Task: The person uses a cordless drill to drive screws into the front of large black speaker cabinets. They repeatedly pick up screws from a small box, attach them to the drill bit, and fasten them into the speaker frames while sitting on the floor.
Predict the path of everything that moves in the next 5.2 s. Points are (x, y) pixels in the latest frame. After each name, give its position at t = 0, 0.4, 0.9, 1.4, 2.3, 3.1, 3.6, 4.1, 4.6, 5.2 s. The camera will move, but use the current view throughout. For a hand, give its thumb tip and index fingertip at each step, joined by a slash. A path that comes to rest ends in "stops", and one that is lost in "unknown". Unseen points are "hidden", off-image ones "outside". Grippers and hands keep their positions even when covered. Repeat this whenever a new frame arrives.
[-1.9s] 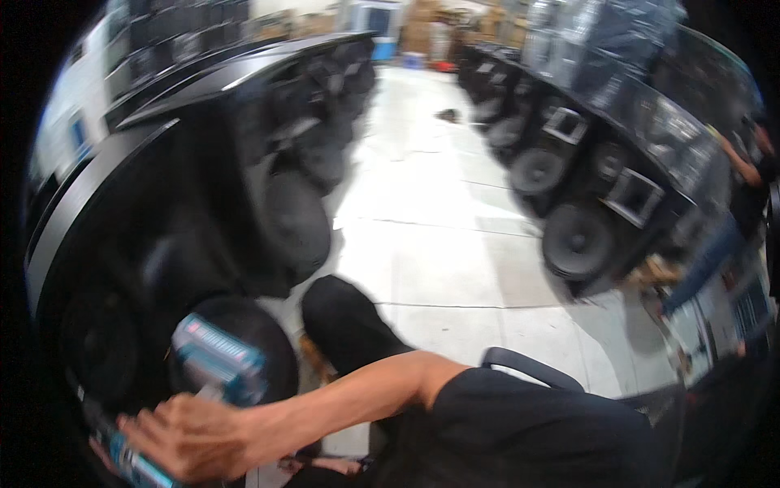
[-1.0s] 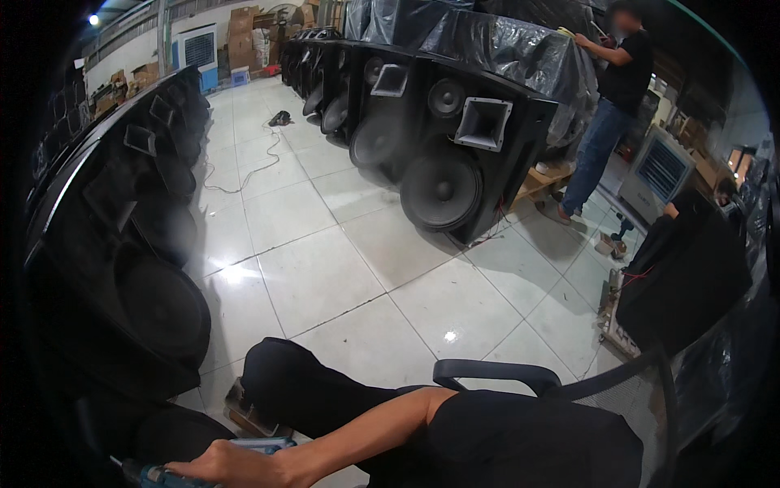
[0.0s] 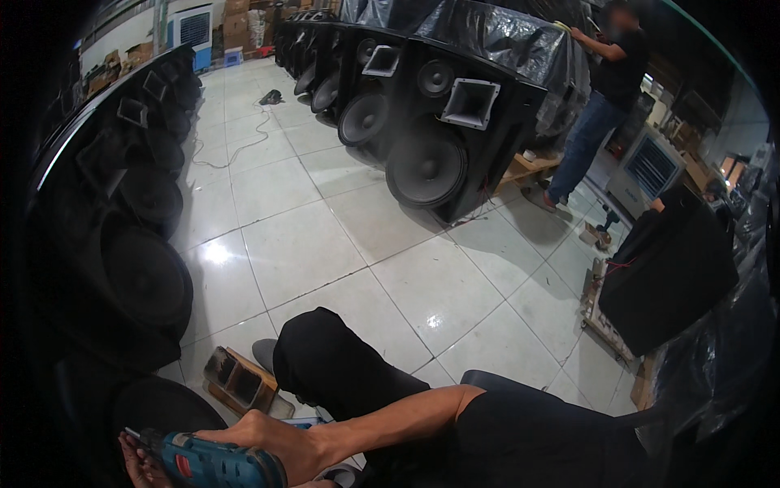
teal cordless drill: (213, 464) (216, 465) (220, 464) (221, 464) (223, 487) outside outside outside outside outside
left hand: (118, 438)/(127, 434) (116, 437)/(125, 435) (120, 434)/(127, 431) (120, 437)/(122, 427) (120, 454)/(129, 451) (127, 469)/(124, 456) unknown
right hand: outside/(203, 458) outside/(206, 457) outside/(191, 456) outside/(192, 457) outside/(206, 479) outside/(214, 472) outside outside outside outside

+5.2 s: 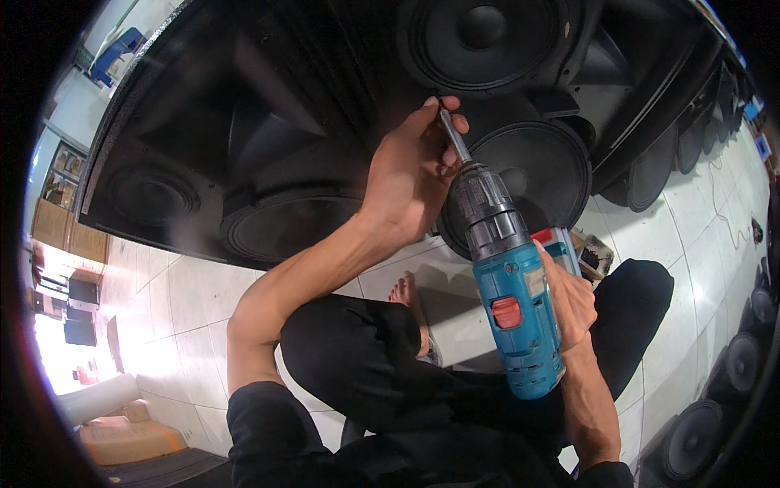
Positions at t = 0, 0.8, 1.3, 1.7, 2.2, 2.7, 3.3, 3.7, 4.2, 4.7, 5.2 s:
teal cordless drill: (514, 285) (524, 275) (532, 268) (525, 260) (511, 253) (558, 301) (657, 322) (657, 343) (671, 343) (679, 315) (610, 301)
small black screw: (440, 101) (443, 90) (446, 88) (441, 83) hidden hidden hidden hidden hidden hidden hidden
small black screw: hidden hidden hidden hidden hidden hidden hidden (570, 196) (609, 175) (611, 162) (594, 125)
left hand: (433, 105)/(453, 110) (443, 114)/(477, 170) (523, 216)/(511, 237) (514, 198)/(509, 228) (487, 181)/(494, 226) (478, 181)/(481, 211) (514, 218)/(514, 206) (574, 187)/(567, 184) (614, 158)/(611, 170) (615, 140)/(612, 150) (593, 109)/(595, 129)
right hand: (506, 287)/(533, 240) (501, 287)/(527, 246) (516, 278)/(538, 246) (520, 268)/(539, 223) (509, 262)/(533, 207) (537, 316)/(570, 277) (609, 353)/(628, 324) (623, 373)/(634, 343) (664, 367)/(657, 326) (673, 339)/(661, 305) (606, 301)/(631, 271)

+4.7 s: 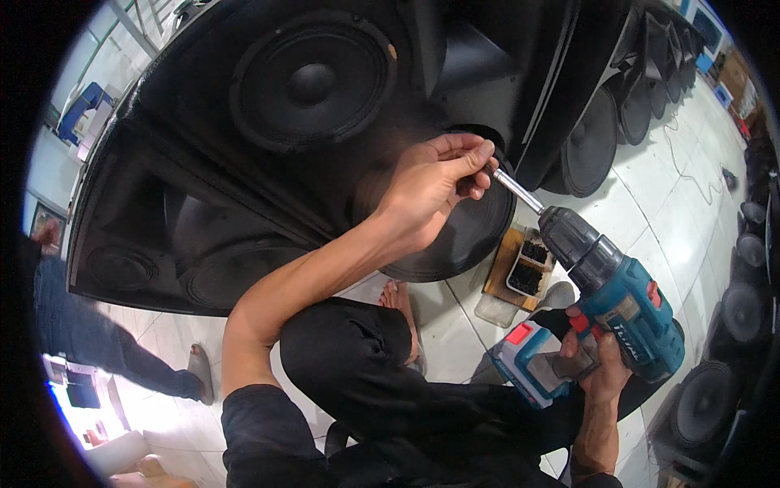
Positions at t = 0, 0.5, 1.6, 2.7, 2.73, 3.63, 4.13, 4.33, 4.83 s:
teal cordless drill: (609, 307) (528, 304) (528, 247) (530, 242) (531, 238) (547, 280) (559, 292) stops
small black screw: (489, 166) (467, 132) (447, 111) (447, 112) (447, 108) hidden hidden hidden hidden
left hand: (486, 142)/(491, 151) (458, 117)/(473, 135) (443, 121)/(457, 113) (441, 203)/(445, 192) (441, 201)/(446, 191) (459, 175)/(461, 171) (449, 129)/(457, 151) (455, 123)/(464, 140) (460, 129)/(468, 142)
right hand: (600, 338)/(588, 299) (527, 304)/(546, 269) (526, 251)/(539, 210) (523, 248)/(534, 210) (523, 247)/(535, 210) (533, 291)/(550, 258) (549, 297)/(558, 263) (545, 299)/(558, 272) (542, 301)/(559, 268)

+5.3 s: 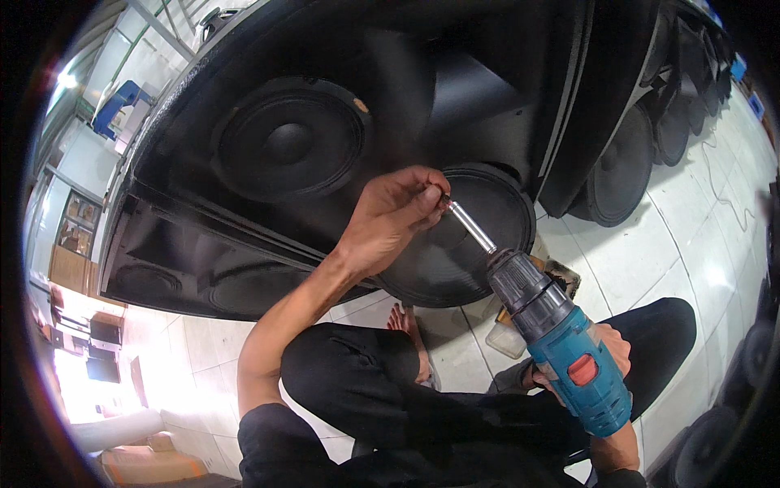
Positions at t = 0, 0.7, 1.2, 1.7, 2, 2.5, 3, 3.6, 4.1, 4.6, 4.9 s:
teal cordless drill: (567, 345) (496, 321) (512, 313) (550, 302) (537, 293) (536, 288) (564, 343) (561, 347) (554, 293) (552, 284) (596, 266)
small black screw: (445, 198) (416, 158) (421, 148) (447, 127) (440, 125) hidden hidden hidden hidden hidden hidden
small black screw: hidden hidden hidden hidden hidden hidden (424, 171) (415, 179) (387, 75) (378, 63) (428, 48)
left hand: (437, 188)/(446, 192) (404, 155)/(429, 160) (404, 145)/(437, 151) (439, 185)/(458, 203) (444, 208)/(463, 202) (431, 197)/(444, 192) (408, 153)/(428, 161) (402, 154)/(429, 155) (362, 77)/(409, 70) (352, 67)/(402, 59) (393, 121)/(501, 149)
right hand: (535, 369)/(552, 333) (505, 322)/(518, 285) (494, 330)/(513, 298) (517, 333)/(543, 319) (502, 321)/(531, 302) (508, 313)/(535, 289) (541, 361)/(555, 321) (516, 367)/(555, 332) (526, 318)/(548, 259) (521, 318)/(545, 256) (526, 331)/(569, 277)

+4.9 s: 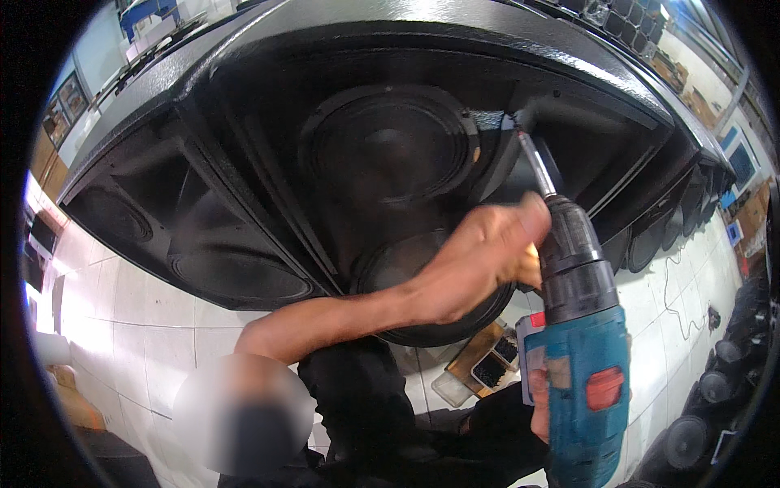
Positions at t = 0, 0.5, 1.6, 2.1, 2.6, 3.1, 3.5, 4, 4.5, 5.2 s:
teal cordless drill: (583, 342) (597, 331) (634, 427) (636, 440) (631, 437) (632, 431) (622, 434) (627, 443) stops
left hand: (535, 206)/(566, 246) (571, 308)/(575, 304) (485, 378)/(482, 368) (478, 372)/(486, 366) (478, 375)/(480, 374) (484, 372)/(487, 371) (491, 370)/(493, 368) (496, 365)/(495, 366) stops
right hand: (519, 382)/(556, 346) (530, 352)/(572, 355) (656, 437)/(655, 397) (657, 452)/(645, 414) (643, 457)/(634, 425) (641, 458)/(623, 422) (637, 447)/(624, 417) (644, 463)/(634, 427) stops

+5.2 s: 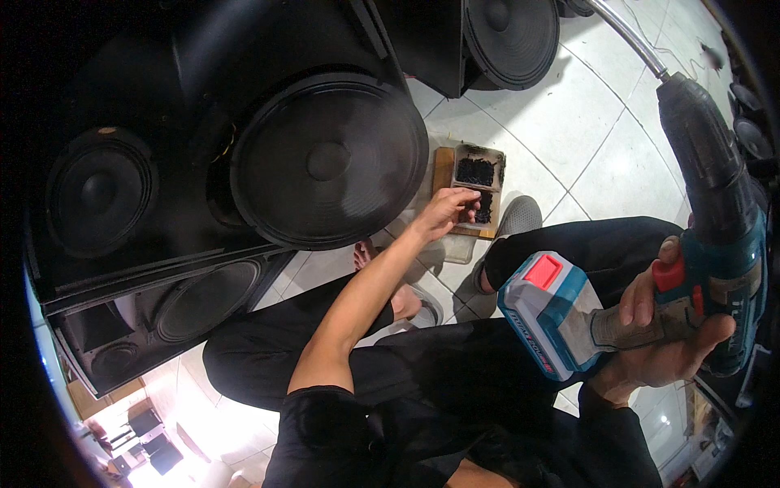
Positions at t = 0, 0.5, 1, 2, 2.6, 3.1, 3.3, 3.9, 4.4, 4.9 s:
teal cordless drill: (685, 274) (707, 301) hidden hidden (695, 325) (646, 205) (623, 189) (601, 132) (575, 116) (575, 113)
small black screw: hidden hidden hidden hidden hidden hidden (317, 24) (319, 10) (331, 16) (325, 20)
left hand: (475, 194)/(479, 199) (497, 163)/(503, 162) (648, 370)/(599, 337) (572, 416)/(571, 408) (474, 36)/(500, 32) (333, 19)/(357, 15) (275, 15)/(307, 7) (288, 14)/(314, 7) (303, 17)/(326, 14) (295, 24)/(314, 14)
right hand: (717, 334)/(685, 233) (738, 360)/(716, 232) unknown

